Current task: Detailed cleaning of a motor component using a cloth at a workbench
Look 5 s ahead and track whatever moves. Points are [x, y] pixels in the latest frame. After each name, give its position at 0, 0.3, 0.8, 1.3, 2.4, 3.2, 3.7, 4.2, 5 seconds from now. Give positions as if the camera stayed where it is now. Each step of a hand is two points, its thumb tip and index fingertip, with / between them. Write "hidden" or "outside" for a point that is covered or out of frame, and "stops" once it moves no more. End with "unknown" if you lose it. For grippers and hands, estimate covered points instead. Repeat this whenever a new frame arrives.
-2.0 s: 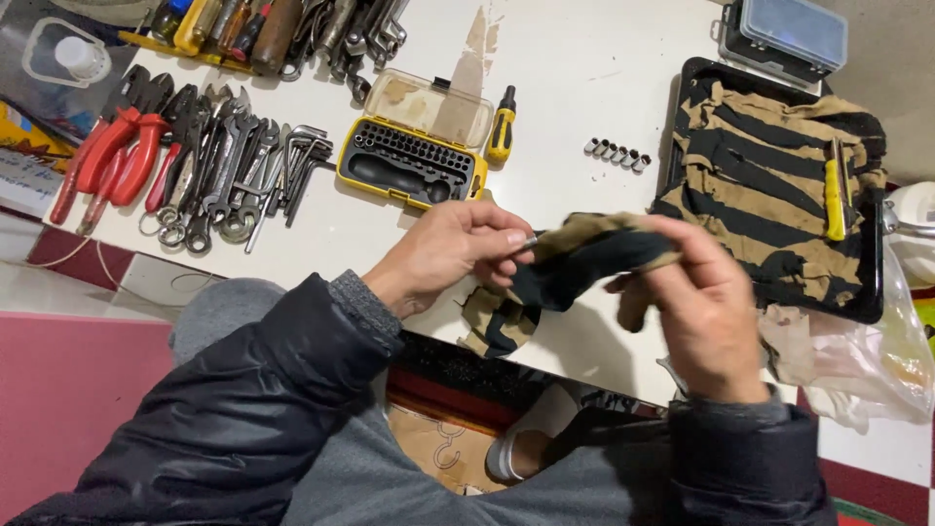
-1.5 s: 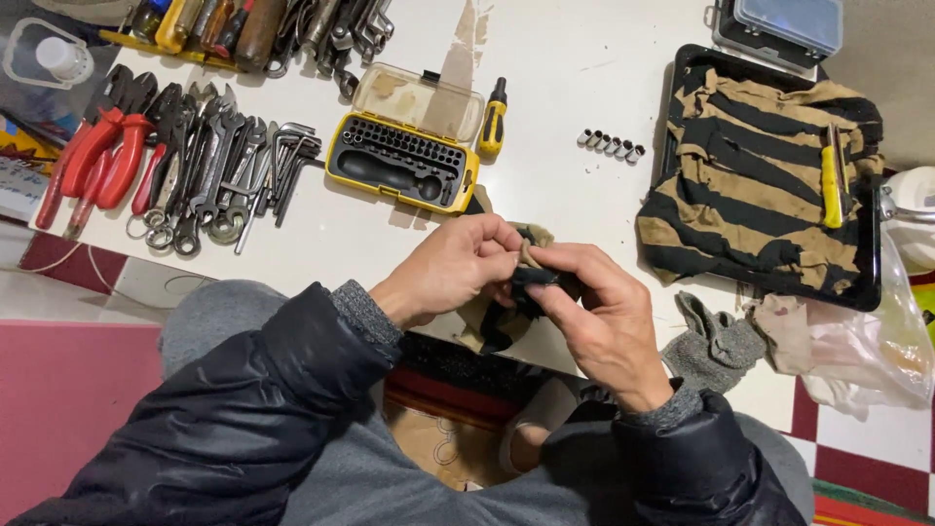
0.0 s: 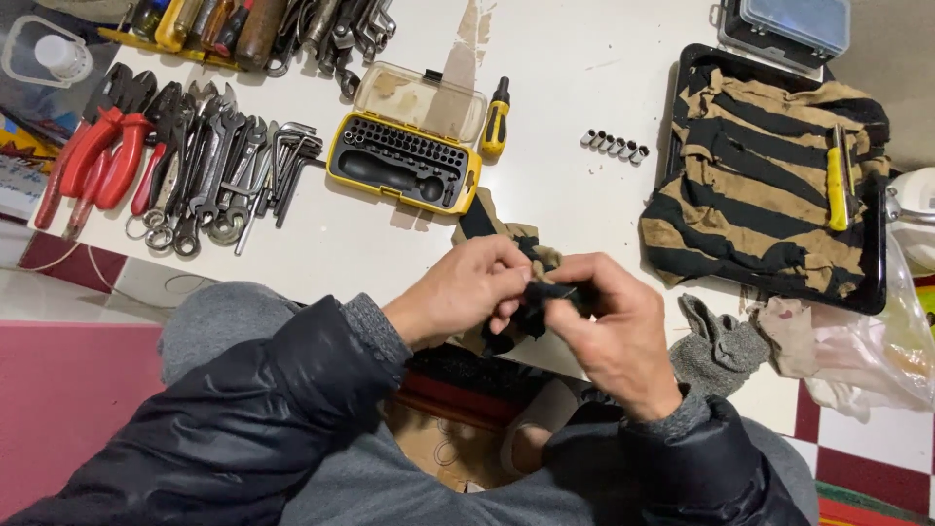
black and tan striped rag: [523, 281] [530, 284] [529, 279] [544, 294] [533, 280] [544, 292] [549, 292] [542, 291] [536, 289]
left hand: [526, 273]/[531, 278] [531, 270]/[535, 272] [524, 281]/[530, 284] [544, 273]/[544, 273] [521, 284]/[530, 284] [535, 246]/[547, 248] [535, 245]/[551, 241] [533, 240]/[545, 222] [542, 264]/[548, 253]
right hand: [548, 300]/[548, 279] [552, 301]/[556, 283] [544, 301]/[542, 286] [570, 289]/[574, 270] [542, 299]/[539, 288] [574, 272]/[582, 251] [583, 273]/[594, 242] [593, 266]/[596, 245] [559, 282]/[566, 260]

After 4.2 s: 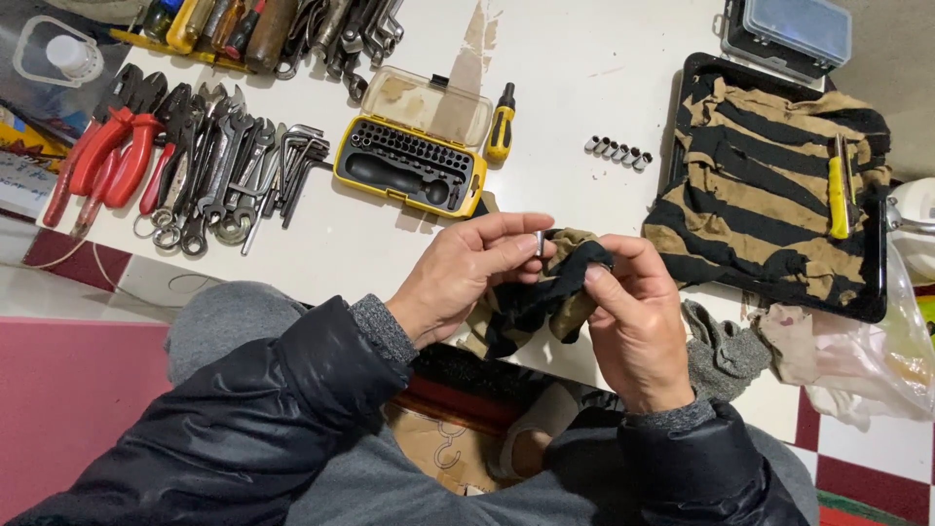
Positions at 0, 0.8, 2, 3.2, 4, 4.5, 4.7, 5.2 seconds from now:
black and tan striped rag: [544, 292] [538, 290] [533, 287] [541, 289] [523, 269] [540, 282] [523, 273] [536, 274]
small silver metal socket: [539, 244] hidden hidden [539, 248] [523, 232] [532, 253] stops
left hand: [536, 241]/[547, 224] [544, 265]/[550, 255] [532, 281]/[536, 284] [527, 241]/[531, 246] [512, 227]/[518, 236] [525, 246]/[525, 255] [518, 240]/[518, 248] [524, 242]/[530, 252]
right hand: [594, 268]/[598, 247] [561, 283]/[568, 262] [551, 301]/[550, 282] [580, 257]/[575, 240] [558, 241]/[553, 216] [572, 237]/[567, 220] [536, 256]/[540, 215] [557, 251]/[556, 220]

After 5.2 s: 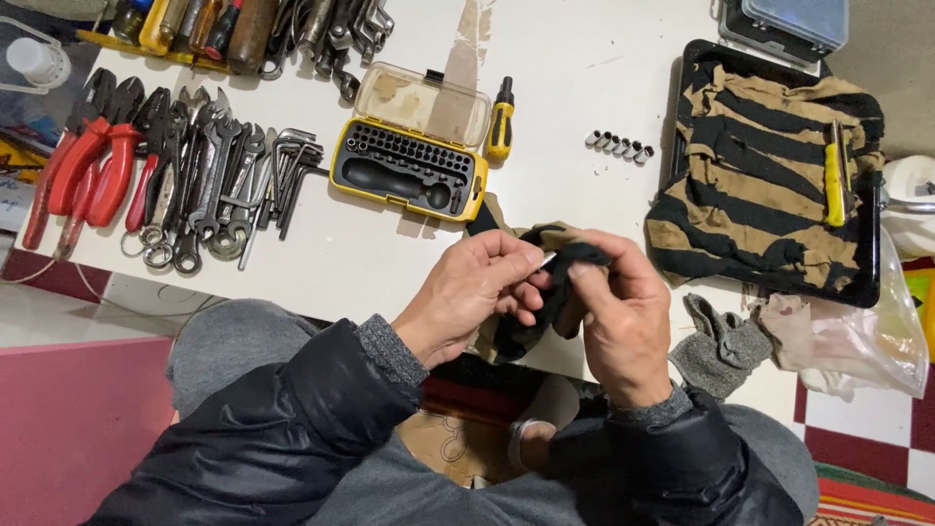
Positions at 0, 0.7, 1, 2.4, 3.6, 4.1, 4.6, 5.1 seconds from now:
right hand: [574, 266]/[572, 234] [569, 263]/[568, 234] [548, 278]/[548, 252] [573, 264]/[566, 235] [587, 259]/[577, 231] [570, 264]/[565, 240] [570, 266]/[566, 237] [574, 259]/[569, 235]

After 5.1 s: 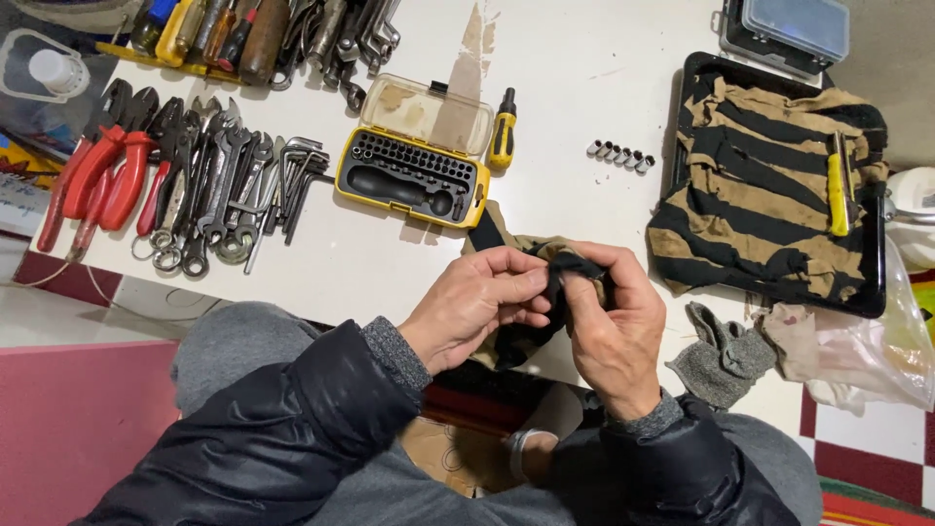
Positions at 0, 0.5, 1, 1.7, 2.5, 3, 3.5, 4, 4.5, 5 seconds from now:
black and tan striped rag: [552, 295] [554, 295] [552, 293] [558, 294] [542, 299] [544, 300] [533, 291] [546, 300] stops
right hand: [573, 263]/[567, 239] [571, 271]/[568, 245] [564, 273]/[556, 250] [586, 270]/[584, 242] [558, 275]/[545, 254] [562, 281]/[551, 266] [556, 291]/[543, 268] [564, 282]/[567, 262] [562, 289]/[561, 266] [564, 278]/[565, 260]

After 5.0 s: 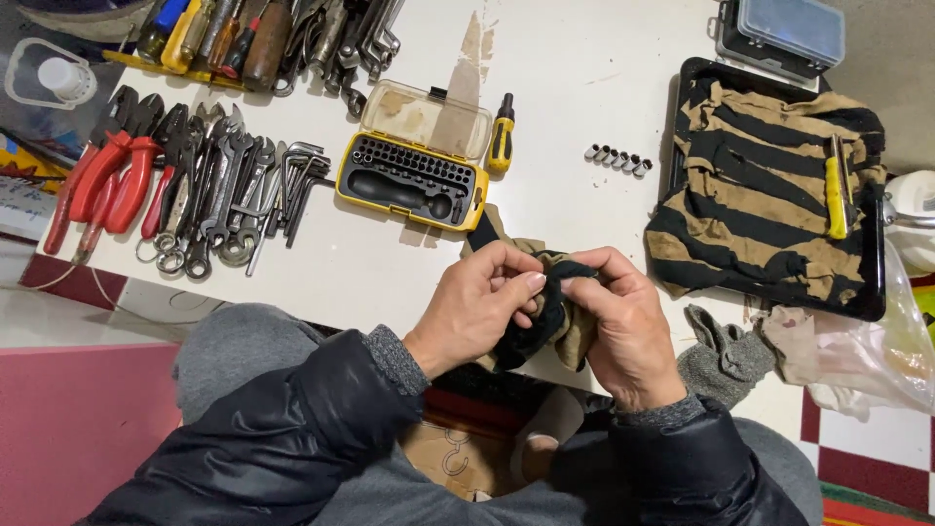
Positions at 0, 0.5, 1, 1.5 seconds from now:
right hand: [563, 282]/[564, 264] [564, 284]/[563, 267] [553, 295]/[552, 271] [554, 299]/[553, 279]

